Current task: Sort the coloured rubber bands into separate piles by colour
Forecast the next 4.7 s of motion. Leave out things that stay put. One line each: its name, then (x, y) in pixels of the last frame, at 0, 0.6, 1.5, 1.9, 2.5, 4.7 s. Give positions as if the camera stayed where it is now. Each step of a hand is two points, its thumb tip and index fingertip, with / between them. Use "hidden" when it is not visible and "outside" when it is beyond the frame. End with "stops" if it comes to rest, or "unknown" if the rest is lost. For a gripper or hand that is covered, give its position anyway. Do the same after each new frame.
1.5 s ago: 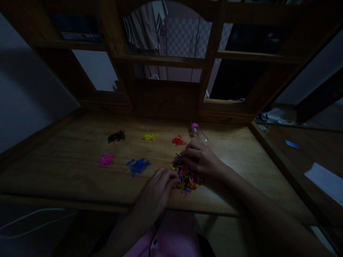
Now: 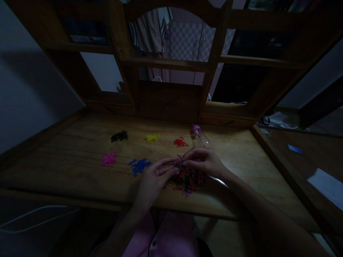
blue rubber band: hidden hidden (174, 179) (173, 177) (143, 166) hidden
left hand: (178, 168)/(177, 160) (174, 165)/(171, 164) (173, 178)/(177, 177) (172, 175)/(174, 177) (140, 166)/(140, 163) (168, 167)/(173, 167)
right hand: (185, 164)/(183, 161) (186, 173)/(178, 169) (190, 155)/(189, 160) (190, 155)/(189, 161) (189, 157)/(188, 164) (224, 130)/(214, 137)

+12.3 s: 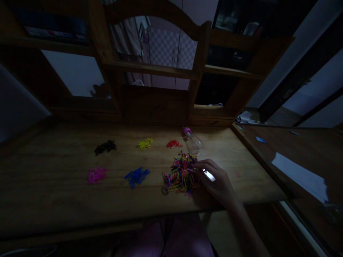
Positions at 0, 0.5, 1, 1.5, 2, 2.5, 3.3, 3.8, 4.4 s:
pink rubber band: hidden hidden hidden (193, 169) (199, 175) (208, 174) (206, 175) stops
right hand: (199, 170)/(194, 167) (187, 174)/(180, 175) (189, 173)/(184, 172) (191, 171)/(193, 170) (202, 176)/(205, 176) (212, 176)/(213, 175) (210, 177)/(212, 177) stops

